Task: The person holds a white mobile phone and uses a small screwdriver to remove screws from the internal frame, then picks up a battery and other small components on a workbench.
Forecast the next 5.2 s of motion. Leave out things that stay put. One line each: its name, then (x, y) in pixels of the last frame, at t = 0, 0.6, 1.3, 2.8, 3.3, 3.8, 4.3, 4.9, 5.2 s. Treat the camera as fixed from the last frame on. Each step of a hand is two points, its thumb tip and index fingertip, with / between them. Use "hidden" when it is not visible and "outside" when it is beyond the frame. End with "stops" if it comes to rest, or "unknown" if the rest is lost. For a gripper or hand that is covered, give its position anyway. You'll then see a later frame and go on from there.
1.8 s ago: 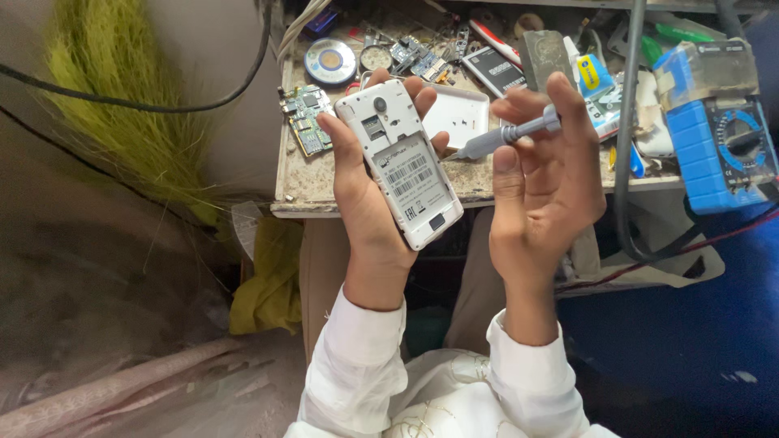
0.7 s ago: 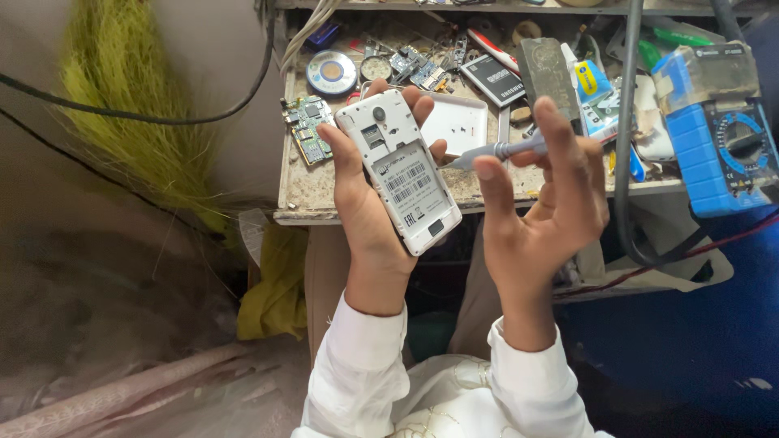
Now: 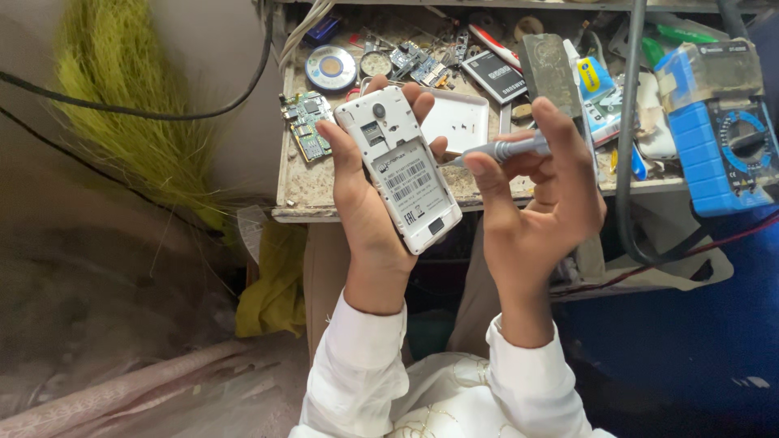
right hand: (472, 161)/(542, 113) (475, 148)/(540, 100) (472, 153)/(550, 123) (487, 154)/(553, 112) (483, 155)/(558, 114) (473, 157)/(562, 127) (466, 162)/(536, 140) (495, 146)/(559, 123) (494, 148)/(564, 130)

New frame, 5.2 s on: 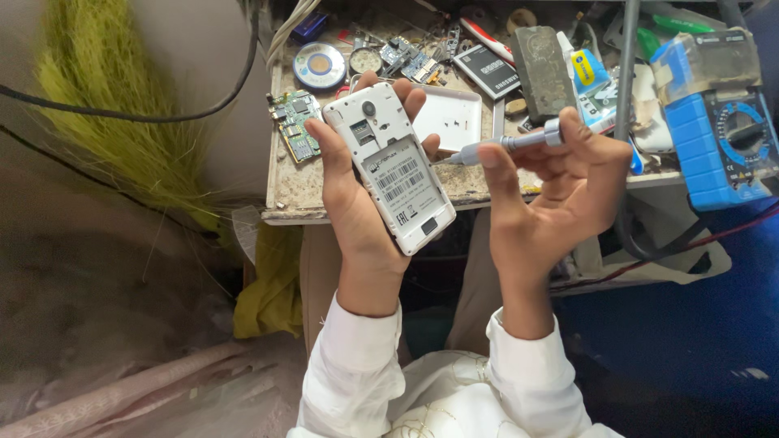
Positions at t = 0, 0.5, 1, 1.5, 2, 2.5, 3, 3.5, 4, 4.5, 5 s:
right hand: (488, 146)/(560, 126) (489, 147)/(558, 121) (496, 149)/(554, 123) (486, 154)/(548, 134) (469, 155)/(555, 126) (477, 152)/(555, 125) (488, 143)/(558, 108) (490, 150)/(549, 120) (459, 155)/(547, 122) (479, 155)/(554, 133) (489, 145)/(554, 119)

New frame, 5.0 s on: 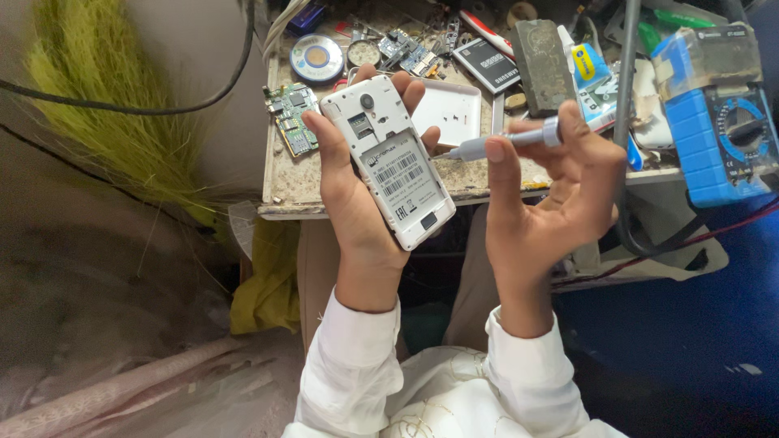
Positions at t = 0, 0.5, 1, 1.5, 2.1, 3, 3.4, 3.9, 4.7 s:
small grey screwdriver: (499, 142) (500, 127) (567, 105) (523, 89) (516, 94) (516, 126) (538, 161) (536, 167) (508, 172)
right hand: (491, 138)/(558, 112) (464, 145)/(560, 100) (536, 109)/(644, 90) (489, 98)/(572, 71) (490, 102)/(561, 77) (505, 130)/(575, 98) (524, 161)/(591, 129) (524, 166)/(592, 136) (498, 173)/(566, 141)

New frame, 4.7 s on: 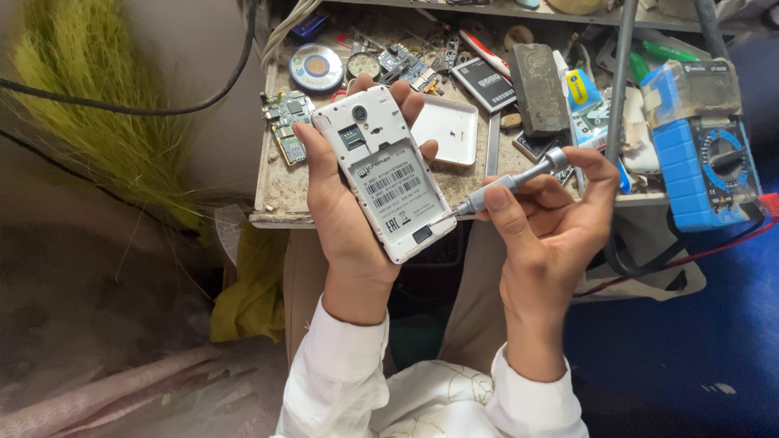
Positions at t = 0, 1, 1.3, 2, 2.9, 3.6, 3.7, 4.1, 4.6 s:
small grey screwdriver: (504, 187) (534, 200) (530, 211) (518, 243) (479, 243) (481, 245) (483, 246) (485, 251) (479, 269)
right hand: (494, 187)/(560, 159) (512, 203)/(604, 160) (513, 216)/(588, 185) (494, 252)/(570, 210) (469, 256)/(517, 201) (469, 256)/(520, 205) (469, 256)/(522, 206) (468, 258)/(526, 216) (447, 266)/(503, 236)

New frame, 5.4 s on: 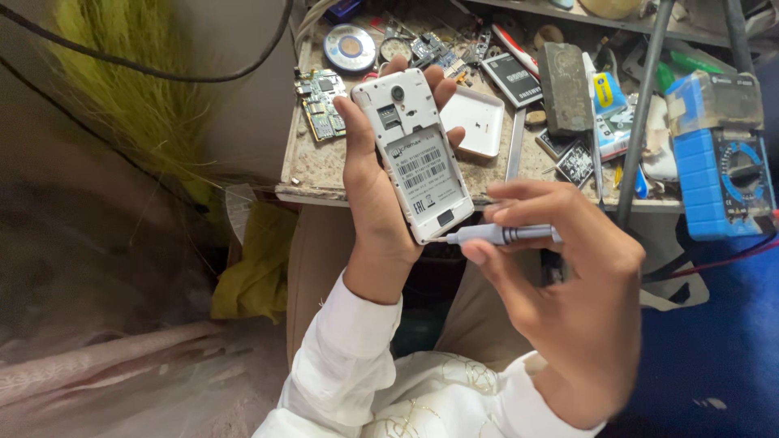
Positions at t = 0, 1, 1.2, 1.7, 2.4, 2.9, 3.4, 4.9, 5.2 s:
small grey screwdriver: (498, 235) (502, 261) (492, 255) (489, 258) (498, 254) (494, 258) (472, 295) hidden hidden
left hand: (332, 105)/(399, 62) (330, 105)/(394, 65) (333, 105)/(396, 66) (331, 101)/(394, 61) (331, 102)/(392, 62) (335, 102)/(397, 61) (335, 98)/(396, 56) (334, 114)/(401, 85) (339, 120)/(403, 86)
right hand: (469, 240)/(500, 217) (474, 276)/(490, 246) (466, 255)/(482, 239) (463, 268)/(482, 248) (476, 269)/(494, 247) (462, 256)/(487, 239) (446, 265)/(468, 253) (539, 259)/(546, 262) (557, 267)/(559, 270)

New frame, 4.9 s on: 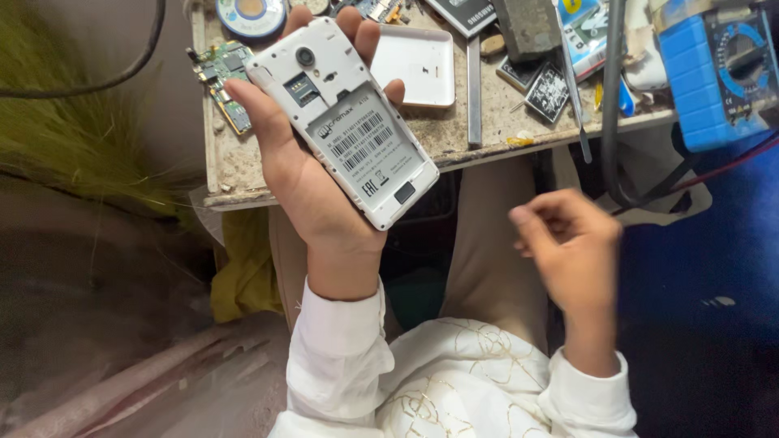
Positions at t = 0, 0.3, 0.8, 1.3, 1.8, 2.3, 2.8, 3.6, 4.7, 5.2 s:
white mobile phone: (342, 123) (346, 117) (344, 121) (343, 124) (349, 128) (351, 128) (353, 129) (349, 132) stops
small grey screwdriver: hidden hidden hidden hidden hidden hidden (499, 226) (462, 191) (466, 212) (457, 218)
left hand: (228, 99)/(306, 42) (238, 105)/(310, 43) (240, 107)/(312, 55) (231, 96)/(307, 35) (232, 86)/(309, 12) (233, 87)/(309, 13) (237, 87)/(312, 12) (233, 89)/(307, 20) (233, 97)/(300, 23) (235, 96)/(300, 24)
right hand: (519, 206)/(527, 208) (541, 209)/(544, 211) (422, 254)/(428, 241) (403, 226)/(407, 217) (396, 241)/(398, 232) (396, 249)/(396, 240) (478, 259)/(498, 207) (430, 208)/(522, 134) (411, 239)/(433, 213) (406, 228)/(475, 123)

